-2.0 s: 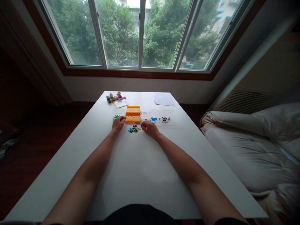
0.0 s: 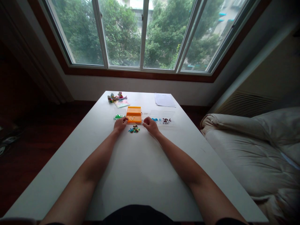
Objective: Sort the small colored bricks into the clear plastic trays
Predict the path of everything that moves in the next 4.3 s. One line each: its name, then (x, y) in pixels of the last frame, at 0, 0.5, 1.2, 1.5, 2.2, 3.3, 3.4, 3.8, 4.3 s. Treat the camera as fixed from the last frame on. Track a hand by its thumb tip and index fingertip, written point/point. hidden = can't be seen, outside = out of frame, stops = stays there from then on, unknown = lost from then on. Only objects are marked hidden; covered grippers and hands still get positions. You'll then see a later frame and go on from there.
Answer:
left hand: (127, 121)/(128, 120) (128, 122)/(129, 120) (125, 121)/(126, 118) (125, 121)/(127, 120) (125, 121)/(127, 121) (130, 122)/(131, 122) (131, 123)/(132, 123) (134, 125)/(135, 125) (135, 126)/(136, 125)
right hand: (144, 124)/(144, 123) (140, 119)/(139, 117) (153, 122)/(151, 120) (152, 123)/(150, 120) (150, 123)/(149, 121) (143, 127)/(139, 125) (141, 128)/(136, 126) (142, 128)/(137, 125) (141, 128)/(139, 126)

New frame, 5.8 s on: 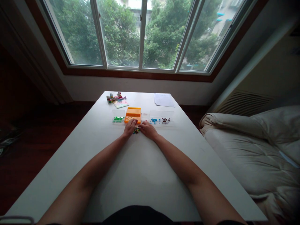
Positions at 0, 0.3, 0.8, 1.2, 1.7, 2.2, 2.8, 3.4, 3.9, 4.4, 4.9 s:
left hand: (134, 121)/(137, 121) (135, 120)/(138, 120) (143, 130)/(143, 127) (144, 131)/(143, 128) (144, 131)/(143, 129) (143, 133)/(145, 131) (137, 137)/(139, 128) (137, 143)/(142, 132) (136, 139)/(139, 130) stops
right hand: (141, 129)/(139, 128) (142, 128)/(141, 128) (152, 120)/(151, 120) (152, 119)/(151, 120) (153, 119)/(152, 119) (152, 120)/(150, 120) (144, 127)/(143, 127) (143, 133)/(140, 130) stops

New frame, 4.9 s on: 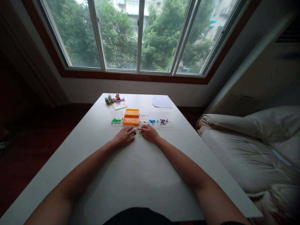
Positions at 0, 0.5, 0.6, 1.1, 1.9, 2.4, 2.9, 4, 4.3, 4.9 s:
left hand: (134, 139)/(137, 131) (134, 139)/(137, 131) (133, 137)/(136, 130) (130, 135)/(133, 130) (129, 133)/(131, 132) (128, 132)/(131, 131) (128, 132)/(131, 131) (128, 132)/(131, 131) (126, 129)/(128, 128) (127, 131)/(129, 129)

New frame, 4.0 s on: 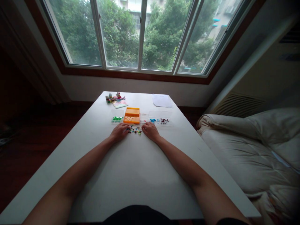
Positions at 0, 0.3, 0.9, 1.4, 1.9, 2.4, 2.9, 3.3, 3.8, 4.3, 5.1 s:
small blue brick: hidden hidden hidden hidden hidden hidden hidden hidden (122, 129) (121, 127) (154, 118)
left hand: (129, 131)/(131, 129) (126, 128)/(128, 127) (127, 129)/(129, 127) (127, 130)/(129, 128) (126, 129)/(127, 129) (124, 128)/(125, 128) (124, 128)/(125, 128) (120, 126)/(120, 127) (118, 125)/(118, 125) (116, 124)/(115, 124) (126, 127)/(126, 127)
right hand: (143, 129)/(142, 129) (142, 129)/(140, 129) (142, 128)/(142, 131) (137, 117)/(136, 117) (133, 125)/(132, 125) (132, 127)/(131, 127) (131, 128)/(129, 129) (128, 122)/(127, 122) (127, 119)/(125, 118) (122, 129)/(121, 130) (155, 120)/(153, 119)

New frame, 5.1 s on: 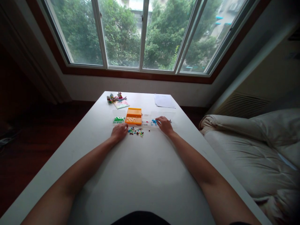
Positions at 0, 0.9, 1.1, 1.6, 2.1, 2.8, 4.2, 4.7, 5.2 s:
right hand: (157, 121)/(155, 120) (145, 133)/(142, 133) (146, 133)/(144, 134) (145, 133)/(142, 133) (149, 134)/(145, 133) (147, 133)/(146, 134) (145, 132)/(142, 130) (143, 128)/(141, 127) (144, 129)/(142, 128)

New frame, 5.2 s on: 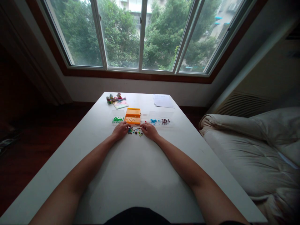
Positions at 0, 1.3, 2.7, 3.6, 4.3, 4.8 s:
small green brick: hidden (131, 128) (123, 120) hidden hidden hidden
left hand: (129, 128)/(131, 128) (129, 130)/(131, 130) (123, 122)/(124, 122) (126, 126)/(129, 126) (130, 129)/(131, 129) (126, 126)/(128, 125)

